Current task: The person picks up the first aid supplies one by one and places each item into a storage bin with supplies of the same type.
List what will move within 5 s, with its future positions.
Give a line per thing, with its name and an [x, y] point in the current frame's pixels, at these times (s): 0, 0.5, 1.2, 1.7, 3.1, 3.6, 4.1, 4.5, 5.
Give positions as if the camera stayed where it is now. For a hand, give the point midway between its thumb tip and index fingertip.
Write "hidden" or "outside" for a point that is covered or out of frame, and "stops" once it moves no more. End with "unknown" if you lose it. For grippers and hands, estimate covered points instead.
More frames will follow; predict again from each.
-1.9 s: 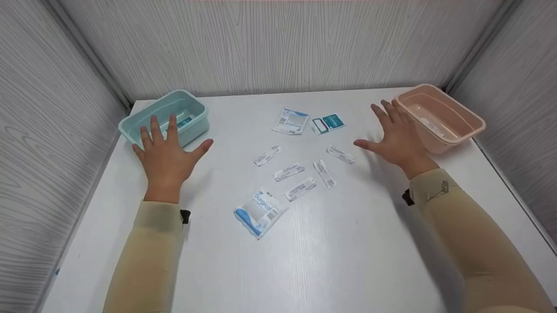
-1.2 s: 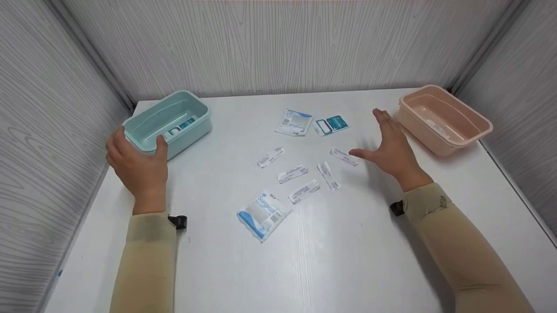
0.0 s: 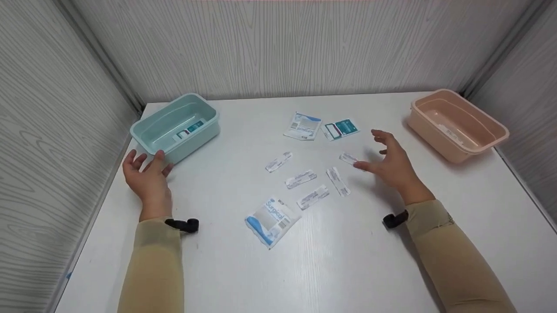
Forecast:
white wrapped adhesive bandage: [352, 161] [352, 161] [353, 161] [354, 162] [382, 141] [419, 135] [458, 118] [470, 112] [463, 115]
right hand: [358, 143] [351, 159] [362, 163] [365, 164] [394, 145] [429, 139] [469, 122] [479, 116] [479, 114]

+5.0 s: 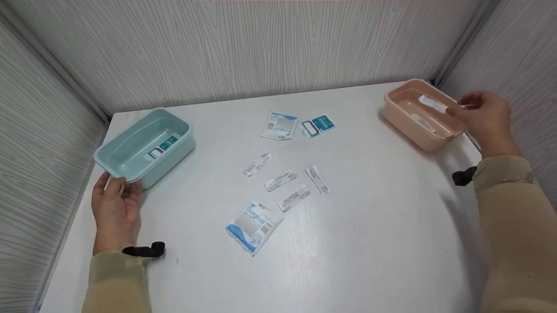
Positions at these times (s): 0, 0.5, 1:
right hand: [449, 101] [441, 100] [418, 102]

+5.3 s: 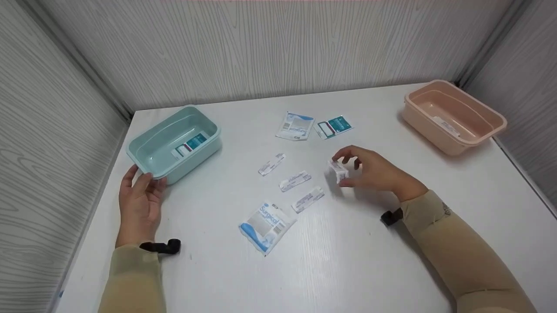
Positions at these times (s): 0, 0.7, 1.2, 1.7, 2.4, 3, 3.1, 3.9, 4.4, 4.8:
white wrapped adhesive bandage: [339, 171] [367, 140] [382, 133] [403, 128] [458, 110] [450, 126] stops
right hand: [331, 168] [358, 137] [373, 132] [395, 126] [447, 105] [466, 100] [467, 99] [448, 94] [408, 104] [384, 119]

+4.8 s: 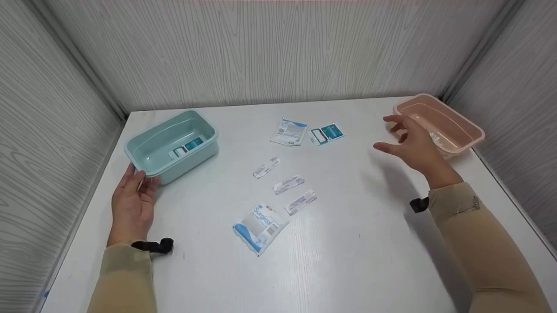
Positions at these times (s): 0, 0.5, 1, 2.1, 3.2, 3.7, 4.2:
white wrapped adhesive bandage: [301, 202] [301, 202] [301, 202] [301, 202] [292, 205] [305, 182] [336, 156]
right hand: [374, 129] [347, 150] [326, 167] [308, 193] [305, 196] [315, 177] [341, 154]

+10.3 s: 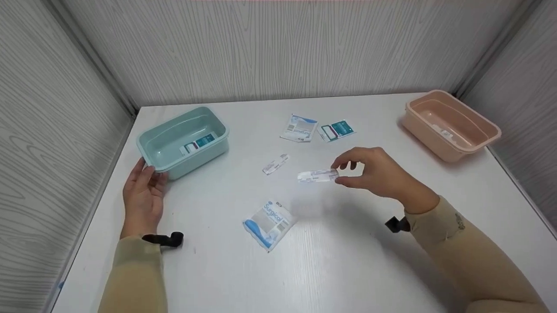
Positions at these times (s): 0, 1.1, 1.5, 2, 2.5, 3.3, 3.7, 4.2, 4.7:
white wrapped adhesive bandage: [318, 176] [376, 148] [401, 132] [433, 122] hidden hidden hidden hidden hidden
right hand: [331, 171] [386, 147] [409, 133] [440, 126] [452, 121] [406, 116] [350, 126] [299, 142] [282, 150]

